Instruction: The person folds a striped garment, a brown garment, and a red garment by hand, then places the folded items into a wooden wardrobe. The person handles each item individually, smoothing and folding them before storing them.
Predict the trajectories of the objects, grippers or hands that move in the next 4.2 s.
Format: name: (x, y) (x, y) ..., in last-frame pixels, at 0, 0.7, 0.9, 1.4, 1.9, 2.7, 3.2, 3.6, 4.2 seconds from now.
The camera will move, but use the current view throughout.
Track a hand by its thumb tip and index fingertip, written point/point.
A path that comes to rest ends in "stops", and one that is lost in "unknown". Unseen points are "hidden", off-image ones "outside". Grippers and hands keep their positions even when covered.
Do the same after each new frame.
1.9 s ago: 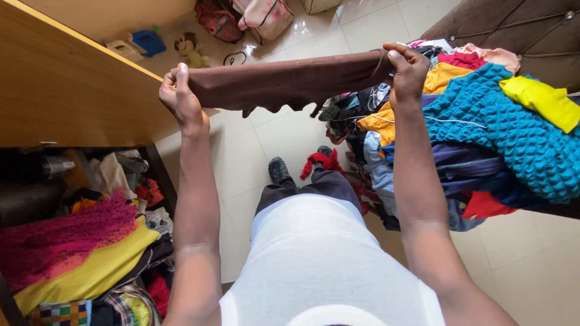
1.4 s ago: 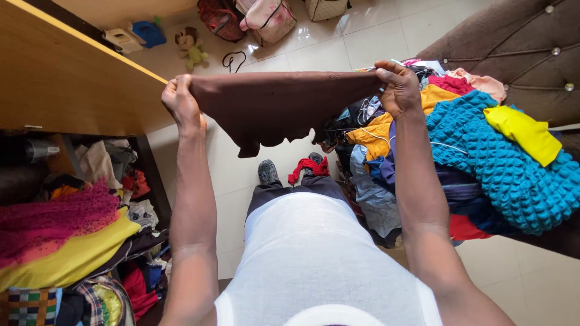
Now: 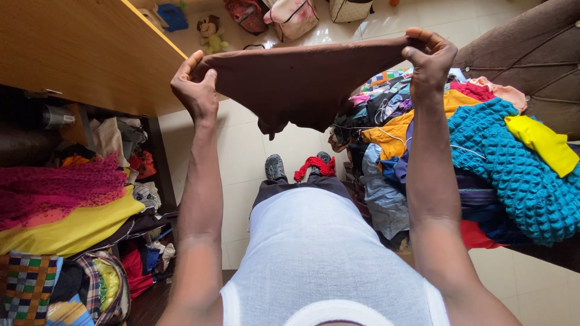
brown garment: (297, 83) (299, 95) (299, 104) (310, 120) (307, 91) (300, 77) (305, 106) (294, 100) (308, 83)
left hand: (213, 69)/(202, 52) (201, 90)/(197, 91) (192, 97)/(189, 96) (164, 117)/(161, 104) (232, 87)/(226, 76) (314, 108)/(289, 70) (283, 97)/(290, 84) (240, 78)/(245, 65) (240, 58)/(245, 46)
right hand: (405, 49)/(409, 31) (412, 69)/(412, 64) (417, 73)/(419, 69) (489, 84)/(489, 77) (399, 70)/(403, 60) (320, 92)/(308, 76) (334, 70)/(336, 49) (343, 86)/(350, 69) (344, 72)/(356, 55)

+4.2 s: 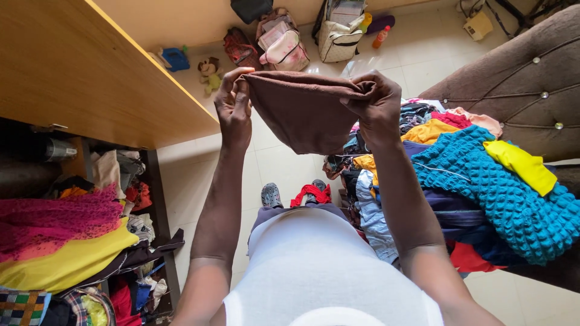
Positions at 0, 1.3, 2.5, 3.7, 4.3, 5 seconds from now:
brown garment: (308, 109) (290, 135) (305, 133) (297, 151) (306, 128) (301, 134)
left hand: (248, 84)/(253, 73) (275, 99)/(282, 95) (277, 126)/(272, 114) (271, 150)/(278, 139) (268, 118)/(265, 103) (282, 116)/(283, 116)
right hand: (341, 101)/(352, 87) (325, 143)/(313, 129) (331, 121)/(324, 113) (322, 159)/(322, 142) (345, 121)/(340, 114) (340, 126)/(336, 123)

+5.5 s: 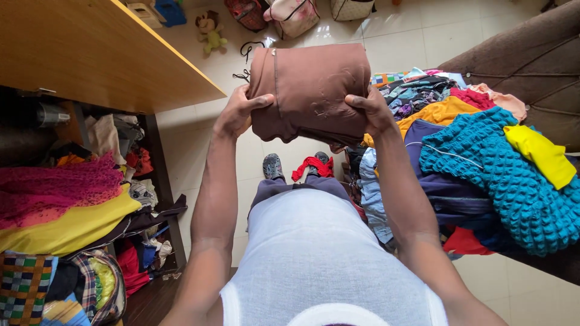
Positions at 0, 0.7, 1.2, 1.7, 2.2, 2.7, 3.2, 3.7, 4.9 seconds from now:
brown garment: (310, 92) (310, 113) (315, 70) (309, 117) (306, 104) (305, 113) (286, 118) (242, 146) (152, 197)
left hand: (270, 99)/(275, 86) (284, 99)/(291, 101) (256, 91)/(263, 70) (263, 98)/(279, 84) (249, 83)/(268, 82) (270, 119)/(275, 95) (238, 112)/(257, 107) (193, 149)/(214, 140) (135, 253)/(143, 224)
right hand: (350, 98)/(343, 81) (349, 96)/(338, 86) (352, 98)/(348, 84) (362, 95)/(341, 67) (358, 89)/(340, 89) (356, 101)/(340, 96) (324, 106)/(313, 95) (281, 124)/(272, 118) (156, 137)/(147, 150)

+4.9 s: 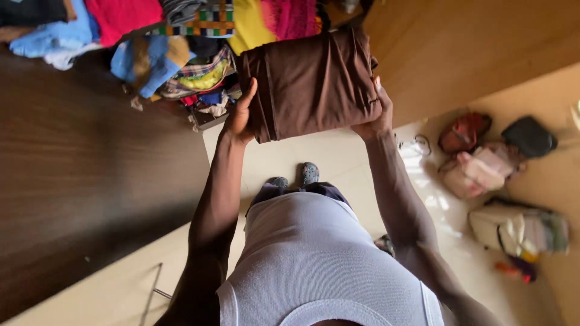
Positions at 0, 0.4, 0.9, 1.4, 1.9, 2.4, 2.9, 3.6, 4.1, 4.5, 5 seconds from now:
brown garment: (310, 85) (259, 67) (179, 39) outside outside outside (139, 4) (145, 18) (102, 17) (102, 17) hidden
left hand: (252, 81)/(276, 79) (201, 81)/(217, 65) (124, 63)/(146, 42) outside outside outside outside (144, 9)/outside (154, 29)/(146, 17) (177, 67)/(172, 43) (210, 61)/(211, 36)
right hand: (380, 80)/(356, 69) (342, 50)/(306, 38) (258, 1)/outside outside outside outside outside (151, 15)/(150, 2) (158, 19)/(156, 10) (185, 70)/(179, 44) (223, 70)/(221, 46)

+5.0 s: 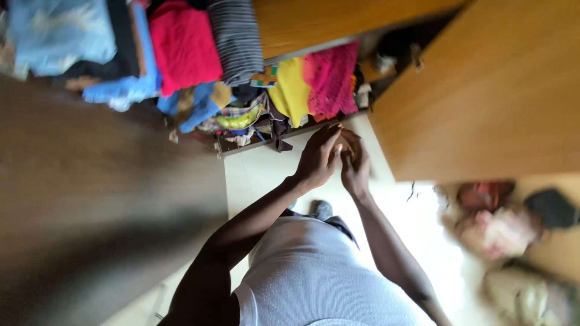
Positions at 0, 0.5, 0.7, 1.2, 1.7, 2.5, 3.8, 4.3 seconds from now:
red garment: hidden (416, 267) (416, 267) (416, 267) (416, 267) (416, 267) (416, 243) outside
left hand: (339, 145)/(338, 126) (359, 174)/(378, 161) (365, 216)/(387, 208) (388, 298)/(412, 297) (418, 295)/(436, 305) (379, 234)/(387, 239) (422, 240)/(424, 241) outside
right hand: (344, 149)/(343, 131) (363, 179)/(385, 166) (364, 218)/(387, 212) (386, 299)/(412, 305) (415, 298)/(437, 313) (380, 236)/(382, 241) (401, 251)/(403, 251) outside

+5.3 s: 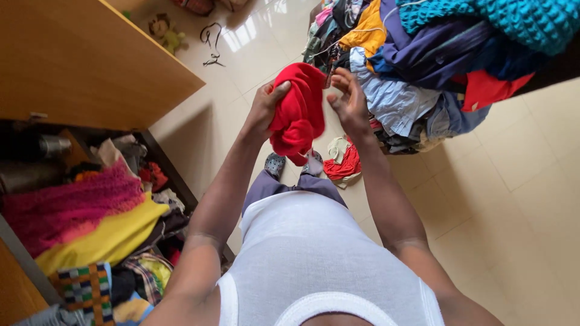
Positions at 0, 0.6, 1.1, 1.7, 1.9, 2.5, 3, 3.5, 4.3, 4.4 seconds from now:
red garment: (297, 109) (291, 113) (292, 121) (308, 106) (311, 102) (301, 125) (293, 110) (293, 110) (285, 119) (289, 123)
left hand: (287, 83)/(295, 84) (269, 92)/(252, 80) (270, 99)/(273, 98) (264, 105)/(275, 100) (250, 95)/(252, 90) (282, 118)/(281, 114) (281, 98)/(274, 83) (273, 90)/(280, 86) (280, 118)/(283, 103) (272, 127)/(273, 106)
right hand: (330, 96)/(335, 72) (299, 109)/(295, 100) (313, 116)/(310, 107) (334, 86)/(334, 78) (350, 81)/(353, 75) (327, 140)/(327, 119) (307, 97)/(295, 87) (316, 102)/(310, 86) (304, 110)/(300, 101) (309, 103)/(307, 93)

